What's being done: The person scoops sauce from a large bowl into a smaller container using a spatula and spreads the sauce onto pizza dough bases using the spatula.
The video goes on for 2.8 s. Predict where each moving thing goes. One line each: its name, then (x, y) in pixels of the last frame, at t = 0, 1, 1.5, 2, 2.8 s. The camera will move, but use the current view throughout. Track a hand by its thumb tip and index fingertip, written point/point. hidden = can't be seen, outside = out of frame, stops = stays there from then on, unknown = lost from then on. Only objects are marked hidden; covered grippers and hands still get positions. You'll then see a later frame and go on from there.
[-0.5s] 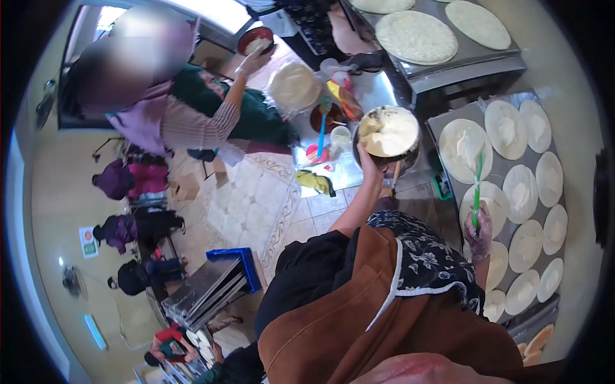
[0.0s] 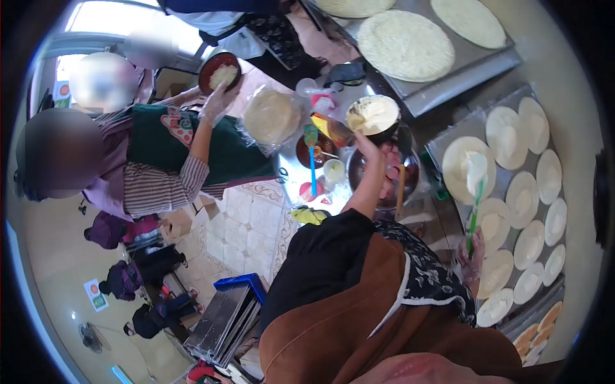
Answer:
green spatula: (477, 202) (482, 203) (484, 188) (474, 179) (467, 189)
left hand: (354, 130)/(361, 125) (359, 118)/(358, 115) (412, 179)/(413, 177) (427, 184)/(431, 181) (429, 173)/(441, 177)
right hand: (475, 233)/(471, 233) (475, 232)/(471, 229) (479, 209)/(483, 205) (476, 204)/(480, 196) (476, 217)/(478, 210)

